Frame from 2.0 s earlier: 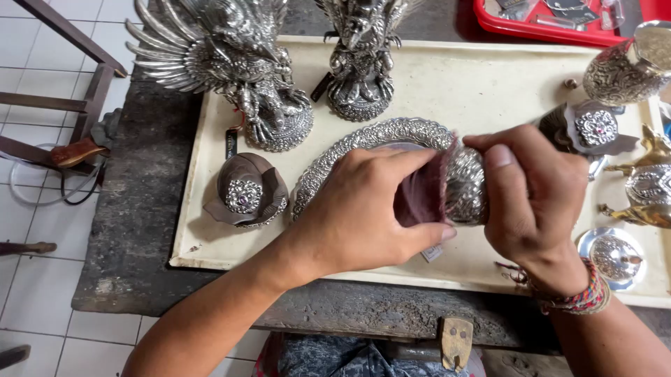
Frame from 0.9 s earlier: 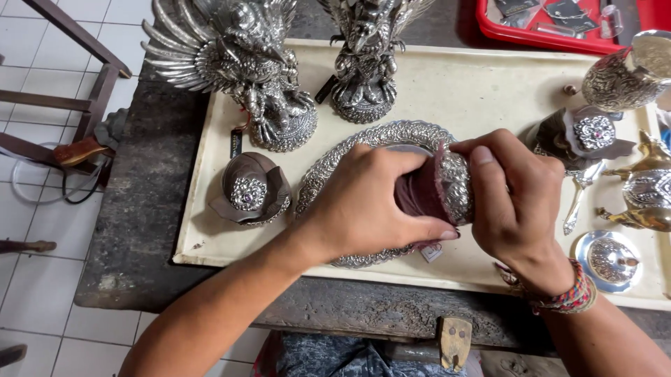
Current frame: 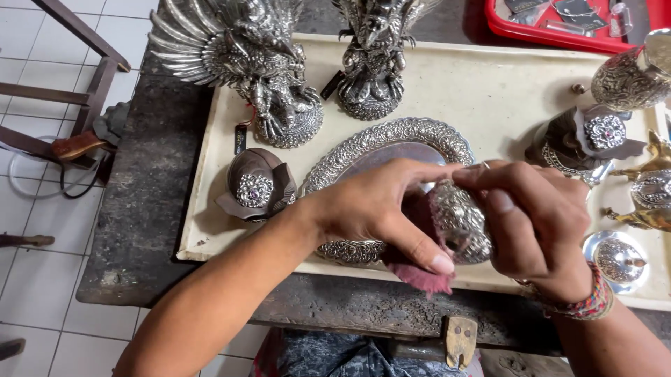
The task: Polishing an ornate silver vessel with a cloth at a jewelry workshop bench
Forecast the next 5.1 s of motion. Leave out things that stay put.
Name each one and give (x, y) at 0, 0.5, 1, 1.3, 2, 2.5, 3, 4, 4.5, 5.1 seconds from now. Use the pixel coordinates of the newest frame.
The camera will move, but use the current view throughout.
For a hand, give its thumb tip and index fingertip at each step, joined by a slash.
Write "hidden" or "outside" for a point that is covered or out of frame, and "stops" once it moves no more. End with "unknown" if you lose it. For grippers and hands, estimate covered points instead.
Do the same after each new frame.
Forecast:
ornate three-footed silver vessel: (459, 220) (452, 195) (462, 179) (451, 180) (447, 192) (452, 180) (469, 173) (459, 194) (465, 188) (496, 229)
maroon polishing cloth: (417, 239) (425, 194) (427, 182) (421, 184) (419, 204) (433, 189) (439, 170) (429, 179) (449, 205) (437, 202)
left hand: (444, 267)/(489, 199) (439, 239)/(441, 113) (462, 204)/(436, 144) (442, 222)/(425, 196) (427, 236)/(420, 202) (430, 211)/(431, 145) (460, 212)/(444, 129) (450, 223)/(433, 168) (480, 219)/(441, 190) (448, 208)/(448, 206)
right hand: (499, 189)/(466, 184) (485, 159)/(449, 157) (479, 133)/(455, 155) (471, 136)/(458, 163) (474, 156)/(449, 160) (482, 143)/(459, 150) (488, 126)/(492, 162) (479, 158)/(476, 173) (508, 196)/(466, 169) (543, 181)/(478, 185)

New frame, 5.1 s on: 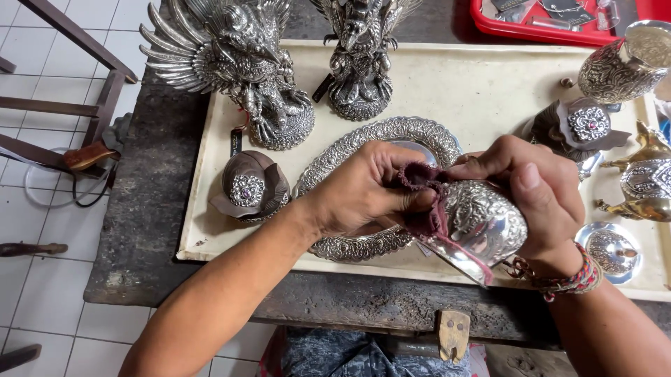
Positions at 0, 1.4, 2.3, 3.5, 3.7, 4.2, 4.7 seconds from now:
ornate three-footed silver vessel: (480, 222) (436, 155) (465, 156) (418, 158) (417, 162) (465, 144) (449, 163)
maroon polishing cloth: (421, 197) (391, 155) (414, 165) (390, 174) (401, 204) (408, 161) (404, 183)
left hand: (432, 202)/(433, 201) (441, 188)/(403, 149) (425, 184)/(432, 123) (443, 184)/(417, 143) (446, 186)/(417, 145) (421, 158)/(422, 146) (421, 174)/(408, 143)
right hand: (521, 172)/(464, 179) (416, 190)/(458, 87) (423, 196)/(452, 102) (420, 185)/(428, 122) (422, 185)/(422, 125) (435, 195)/(472, 99) (421, 215)/(436, 118)

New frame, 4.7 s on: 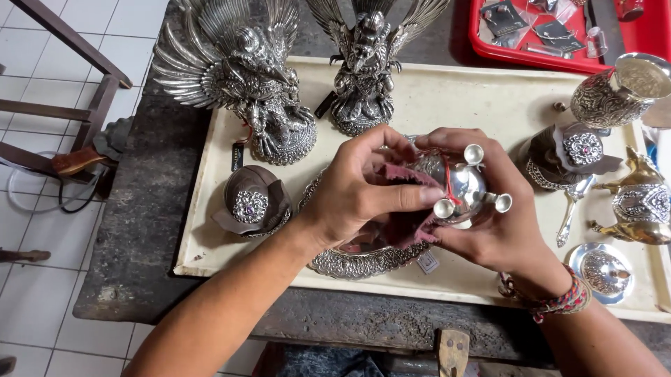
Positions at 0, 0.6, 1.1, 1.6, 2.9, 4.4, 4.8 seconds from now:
ornate three-footed silver vessel: (453, 185) (444, 185) (448, 182) (465, 167) (462, 175) (447, 184) (437, 179)
maroon polishing cloth: (409, 204) (406, 194) (414, 210) (410, 188) (355, 146) (404, 178) (419, 200)
left hand: (426, 197)/(412, 164) (434, 204)/(424, 169) (437, 221)/(415, 169) (425, 179)/(417, 143) (359, 132)/(372, 111) (438, 203)/(438, 173) (442, 208)/(432, 164)
right hand: (425, 235)/(440, 142) (423, 226)/(450, 150) (431, 237)/(463, 155) (448, 221)/(505, 129) (459, 194)/(461, 149) (431, 215)/(433, 154) (427, 221)/(454, 147)

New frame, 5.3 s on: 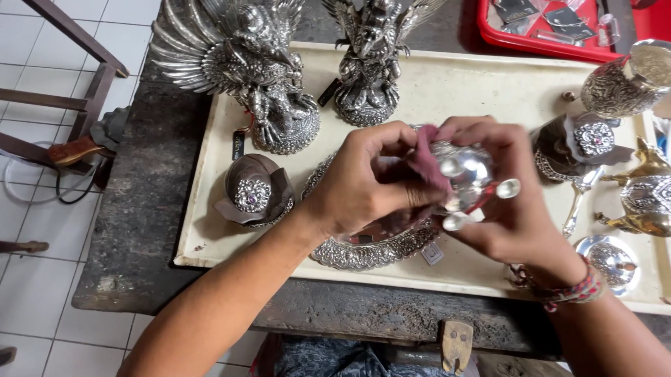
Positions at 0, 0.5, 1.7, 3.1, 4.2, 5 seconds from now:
ornate three-footed silver vessel: (461, 178) (471, 173) (466, 178) (471, 175) (450, 175) (447, 161)
left hand: (440, 198)/(431, 177) (446, 197)/(439, 158) (439, 185)/(425, 168) (442, 192)/(430, 168) (446, 208)/(418, 167) (444, 181)/(412, 146)
right hand: (444, 213)/(463, 143) (444, 216)/(476, 136) (435, 215)/(467, 139) (442, 213)/(468, 136) (421, 215)/(446, 147) (479, 219)/(479, 146)

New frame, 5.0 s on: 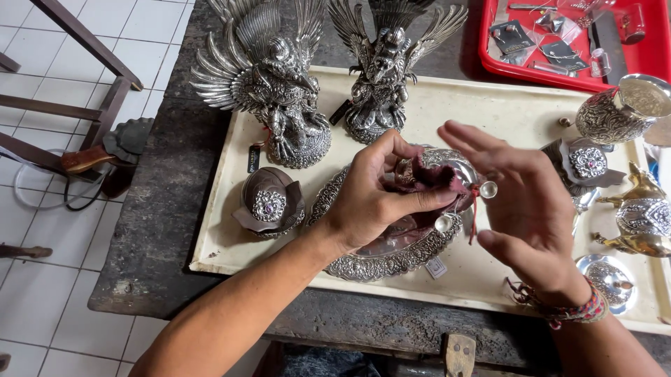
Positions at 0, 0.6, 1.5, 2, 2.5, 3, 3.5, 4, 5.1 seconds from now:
ornate three-footed silver vessel: (451, 180) (449, 176) (457, 187) (465, 183) (468, 206) (470, 210) (437, 192) (462, 189) (440, 209)
maroon polishing cloth: (428, 180) (431, 182) (425, 178) (415, 186) (420, 193) (425, 189) (430, 195) (424, 194) (423, 182)
left hand: (449, 198)/(418, 166) (445, 192)/(419, 170) (433, 204)/(426, 176) (442, 208)/(440, 168) (432, 194)/(420, 185) (435, 203)/(432, 187) (455, 204)/(419, 177) (440, 221)/(438, 180) (449, 197)/(430, 183)
right hand: (480, 233)/(480, 167) (469, 204)/(465, 211) (440, 245)/(465, 137) (451, 234)/(465, 142) (456, 247)/(454, 165) (452, 249)/(452, 174) (421, 223)/(431, 159) (436, 230)/(455, 155) (415, 230)/(440, 161)

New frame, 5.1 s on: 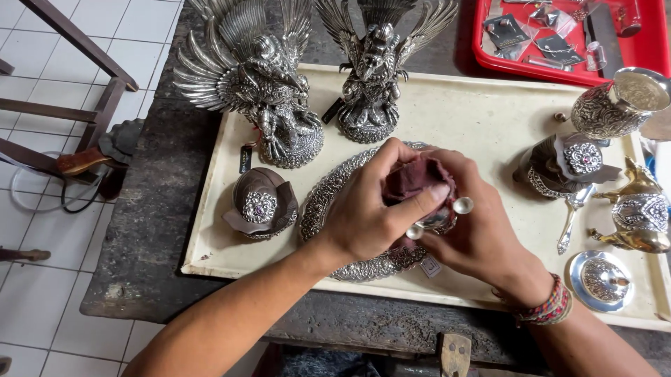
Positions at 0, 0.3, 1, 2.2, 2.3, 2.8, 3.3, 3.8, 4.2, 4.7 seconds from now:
ornate three-footed silver vessel: (434, 207) (435, 198) (451, 193) (439, 205) (442, 202) (465, 188) (466, 187) (457, 198) (453, 196) (466, 194)
maroon polishing cloth: (415, 180) (420, 190) (422, 180) (422, 182) (421, 185) (420, 184) (416, 182) (423, 186) (423, 181) (445, 186)
left hand: (442, 196)/(423, 182) (448, 205)/(433, 180) (440, 207)/(429, 179) (445, 200)/(428, 184) (449, 203)/(437, 182) (442, 203)/(453, 158) (438, 202)/(451, 155) (443, 212)/(438, 184) (442, 212)/(426, 182) (439, 203)/(452, 166)
right hand: (409, 229)/(434, 158) (417, 225)/(430, 158) (429, 220)/(440, 154) (418, 227)/(431, 162) (417, 230)/(435, 160) (431, 228)/(453, 152) (432, 225)/(454, 149) (425, 229)/(445, 159) (425, 224)/(440, 155) (431, 231)/(456, 154)

